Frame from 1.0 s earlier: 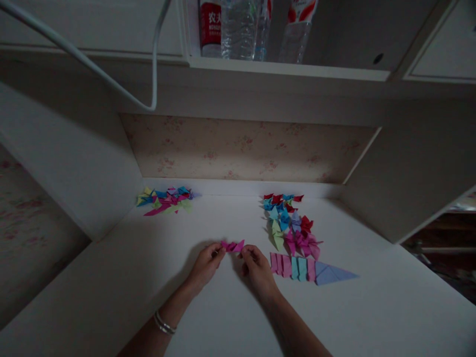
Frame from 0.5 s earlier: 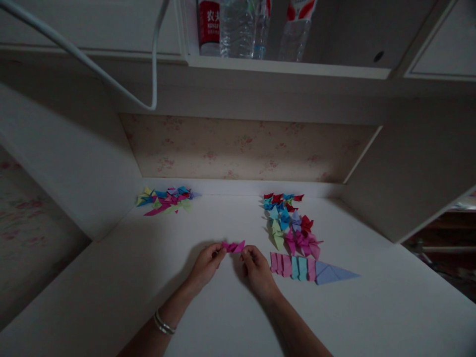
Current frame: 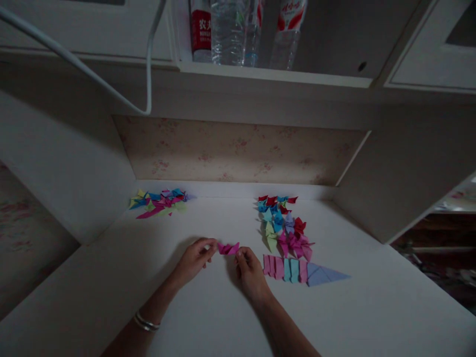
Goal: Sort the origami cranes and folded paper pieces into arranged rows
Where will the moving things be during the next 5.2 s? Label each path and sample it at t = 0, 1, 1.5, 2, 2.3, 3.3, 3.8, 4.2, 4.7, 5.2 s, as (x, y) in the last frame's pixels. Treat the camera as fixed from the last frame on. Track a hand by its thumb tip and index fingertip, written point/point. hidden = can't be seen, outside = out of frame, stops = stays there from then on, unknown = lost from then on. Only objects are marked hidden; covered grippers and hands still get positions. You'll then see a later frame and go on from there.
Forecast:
small magenta origami piece: (228, 249) (292, 201) (291, 201) stops
small blue origami piece: (178, 193) (178, 193) (178, 193) (178, 193) (178, 193) (178, 193) (178, 193) (175, 189) (218, 228) (212, 252)
left hand: (217, 246)/(219, 243) (291, 200)/(289, 199) (292, 200)/(287, 197) (278, 199)/(280, 200) (242, 229)/(244, 228) (190, 262)/(192, 262) (195, 268)/(205, 269) (202, 271)/(211, 271) (197, 259)/(202, 259) (198, 260)/(202, 247)
right hand: (238, 250)/(236, 259) (231, 253)/(223, 251) unknown

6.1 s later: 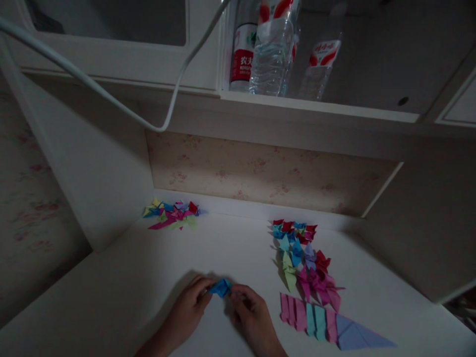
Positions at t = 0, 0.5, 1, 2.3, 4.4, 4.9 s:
small blue origami piece: (219, 288) (222, 286) (215, 284) (221, 289) (316, 244) (316, 244)
left hand: (213, 291)/(220, 286) (214, 289)/(219, 287) (206, 280)/(205, 291) (214, 290)/(213, 291) (217, 288)/(217, 297) (216, 291)/(217, 299)

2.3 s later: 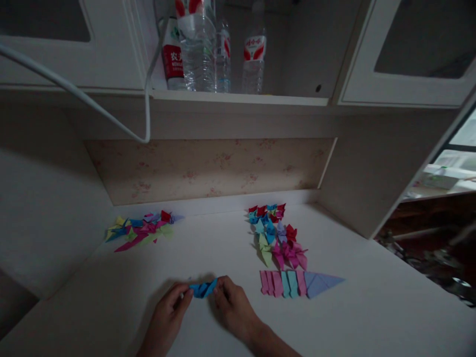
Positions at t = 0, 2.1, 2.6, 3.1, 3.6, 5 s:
small blue origami piece: (203, 289) (285, 221) stops
large light green origami piece: (158, 234) (158, 234) (158, 234) (158, 234) (158, 231) (218, 307)
left hand: (194, 292)/(195, 293) (198, 289)/(200, 297) (197, 293)/(200, 300) (176, 245)/(178, 245) (168, 239)/(170, 240) (198, 277)/(214, 284)

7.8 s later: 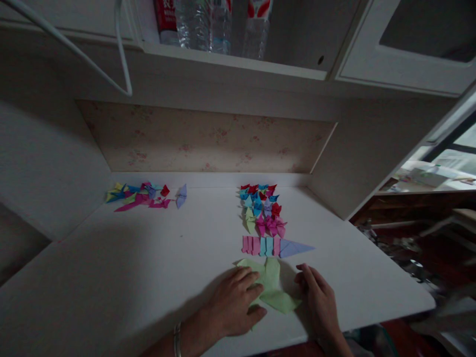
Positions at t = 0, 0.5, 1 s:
left hand: (265, 316)/(266, 289) (230, 263)/(235, 268) (176, 238)/(178, 244)
right hand: (303, 268)/(296, 269) (298, 267)/(294, 269) (259, 252)/(263, 263)

